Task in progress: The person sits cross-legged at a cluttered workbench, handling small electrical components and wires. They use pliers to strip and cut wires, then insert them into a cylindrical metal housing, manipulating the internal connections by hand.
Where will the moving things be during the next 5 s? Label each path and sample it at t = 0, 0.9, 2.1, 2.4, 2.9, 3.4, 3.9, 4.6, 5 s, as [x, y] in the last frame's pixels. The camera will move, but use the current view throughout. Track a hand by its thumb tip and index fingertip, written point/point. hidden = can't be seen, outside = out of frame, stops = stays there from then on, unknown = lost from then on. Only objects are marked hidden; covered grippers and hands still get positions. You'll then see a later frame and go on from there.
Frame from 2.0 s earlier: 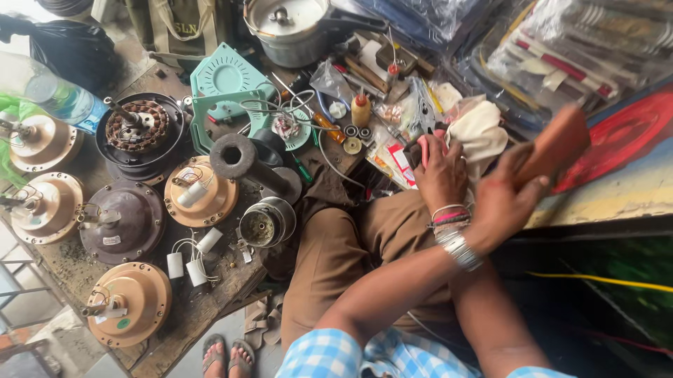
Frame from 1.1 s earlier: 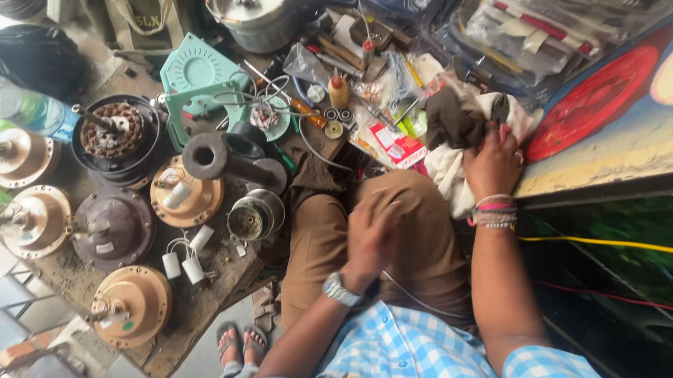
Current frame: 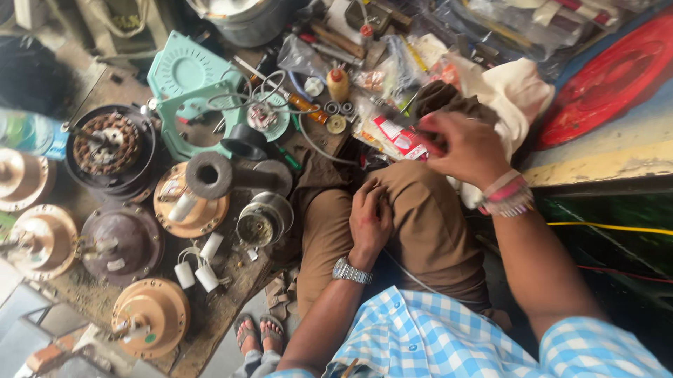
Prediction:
cream cloth: [507, 110] [487, 143] [480, 108] stops
crumpled clear plastic bag: [454, 73] [440, 99] [438, 63] [431, 59] [419, 58] [408, 59] [401, 76] [383, 93] [383, 93]
small red-tipped pin: hidden hidden hidden [468, 40] hidden hidden hidden hidden [306, 136]
left hand: [384, 201]/[382, 188] [372, 227]/[371, 216] [376, 197]/[375, 186] [375, 193]/[374, 182] [373, 189]/[373, 179] [373, 188]/[373, 176] [371, 196]/[370, 186] [368, 194]/[367, 183] [306, 163]/[303, 153]
right hand: [430, 152]/[429, 124] [443, 74]/[454, 70] [470, 69]/[476, 64] [445, 61]/[458, 57] [405, 67]/[419, 60] [400, 72]/[416, 61] [399, 73]/[427, 64] [465, 55]/[461, 54] [311, 137]/[307, 112]

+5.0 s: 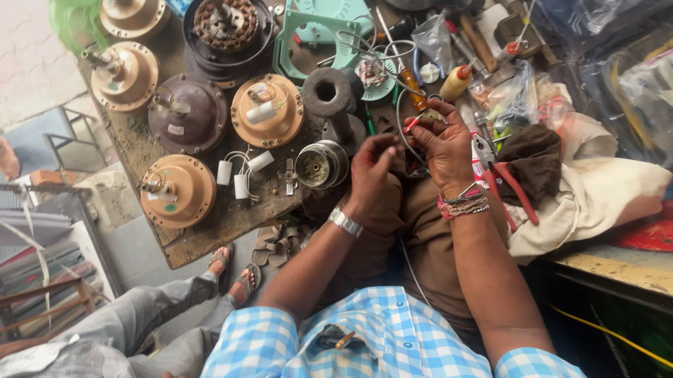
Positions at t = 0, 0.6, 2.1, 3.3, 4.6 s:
small metal switch part: [289, 177] [289, 177] [289, 177] [211, 184] [312, 173]
small red-tipped pin: [412, 124] [398, 137] [363, 143] hidden hidden
left hand: [393, 148]/[395, 138] [394, 146]/[394, 134] [356, 137]/[362, 132] [203, 187]/[203, 181] [302, 183]/[303, 171]
right hand: [417, 128]/[428, 104] [402, 140]/[403, 131] [364, 149]/[363, 147] [218, 189]/[228, 187] [317, 178]/[313, 168]

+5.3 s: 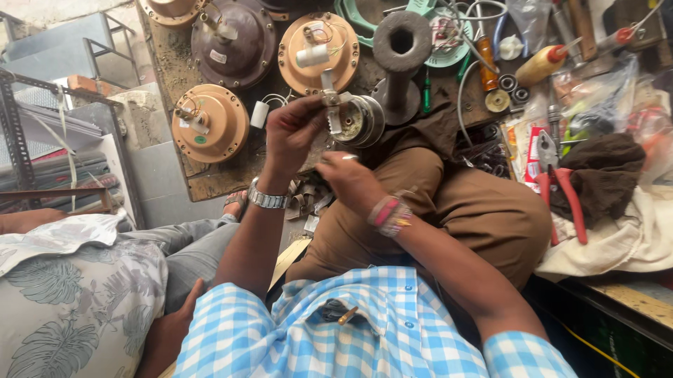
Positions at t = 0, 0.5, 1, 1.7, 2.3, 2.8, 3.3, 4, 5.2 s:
small metal switch part: [330, 101] [324, 114] [477, 94] [489, 58] [499, 53] [535, 23] [556, 4] outside outside
left hand: [327, 116]/[330, 98] [321, 125]/[327, 112] [471, 102]/[477, 87] [480, 70]/[488, 49] [491, 60]/[502, 38] [519, 32]/[530, 8] [532, 19]/outside [538, 5]/outside outside
right hand: [328, 175]/[319, 163] [303, 184]/[302, 178] [546, 64]/[555, 52] [498, 55]/[504, 44] [510, 47]/[515, 34] [548, 9]/outside outside outside outside

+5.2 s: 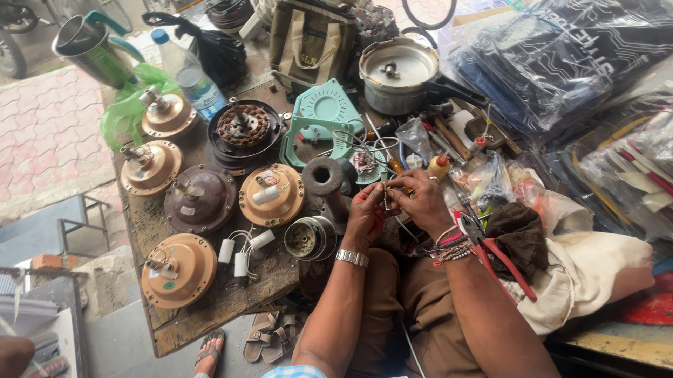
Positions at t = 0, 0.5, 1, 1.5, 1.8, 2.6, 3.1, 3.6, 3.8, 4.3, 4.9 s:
red-handled pliers: [482, 245] [482, 245] [482, 245] [475, 252] [472, 256] [439, 190] [436, 227] [438, 199] [414, 208] [379, 238] [424, 206]
small metal switch part: [386, 193] [390, 190] [386, 191] [369, 205] [368, 203] [370, 216] [371, 221] [365, 214] [364, 214] [365, 212] [371, 211]
left hand: [378, 185]/[389, 185] [384, 181]/[394, 181] [382, 180]/[389, 187] [358, 188]/[371, 191] [356, 190]/[371, 190] [357, 200]/[370, 203] [358, 204]/[370, 204] [352, 202]/[364, 204] [349, 201]/[362, 203] [352, 199]/[364, 197] [359, 197]/[370, 195]
right hand: [390, 192]/[390, 183] [396, 193]/[398, 185] [390, 195]/[396, 189] [436, 226]/[442, 213] [486, 272]/[489, 259] [445, 207]/[440, 214] [462, 235]/[458, 239] [447, 212]/[440, 221] [423, 222]/[417, 219] [394, 247]/[380, 242] [413, 222]/[406, 214]

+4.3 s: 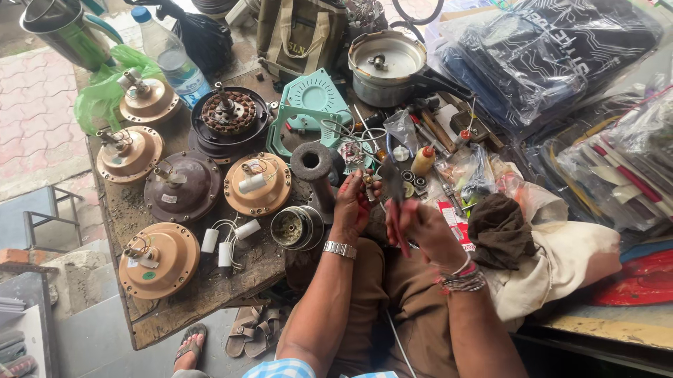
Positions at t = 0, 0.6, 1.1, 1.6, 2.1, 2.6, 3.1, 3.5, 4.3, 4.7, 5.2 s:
red-handled pliers: [395, 200] [443, 164] [431, 181] [406, 158] [400, 130] [405, 134] [391, 94] [396, 101] [399, 124] [404, 133] [394, 117]
small metal switch part: [369, 186] [376, 186] [398, 38] [400, 64] [406, 67] [397, 63] [392, 33] [397, 38] [416, 63] [413, 70] [408, 53]
left hand: [357, 173]/[369, 172] [364, 171]/[374, 170] [392, 23]/[406, 32] [398, 60]/[406, 64] [403, 68]/[410, 72] [390, 50]/[398, 58] [381, 35]/[397, 37] [387, 42]/[407, 43] [406, 56]/[418, 68] [405, 65]/[416, 83] [397, 53]/[414, 60]
right hand: [405, 214]/[389, 211] [427, 187]/[417, 181] [420, 197]/[422, 190] [403, 188]/[399, 164] [412, 163]/[391, 144] [401, 163]/[395, 142] [409, 129]/[373, 122] [415, 137]/[376, 127] [418, 154]/[388, 185] [424, 159]/[407, 193] [408, 151]/[368, 150]

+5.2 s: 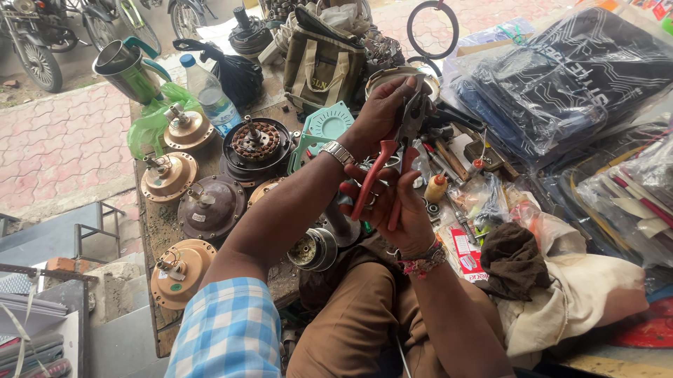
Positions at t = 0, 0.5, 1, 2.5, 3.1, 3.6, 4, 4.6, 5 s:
red-handled pliers: [402, 140] [409, 150] [403, 160] [463, 241] [475, 254] [490, 269] stops
small metal switch part: [420, 80] [429, 88] [425, 97] [393, 96] [428, 121] [441, 133] [433, 145] [388, 107] [404, 116]
left hand: [409, 80]/[427, 87] [414, 91]/[432, 99] [412, 97]/[427, 109] [399, 107]/[390, 96] [420, 116]/[435, 114] [427, 134]/[441, 126] [427, 146]/[437, 138] [396, 115]/[401, 106] [404, 106]/[404, 98]
right hand: [418, 173]/[379, 171] [426, 181]/[394, 212] [419, 190]/[393, 225] [466, 273]/[473, 246] [446, 134]/[446, 121] [432, 149]/[447, 140] [440, 153]/[441, 148] [400, 193]/[401, 175] [301, 283]/[298, 245]

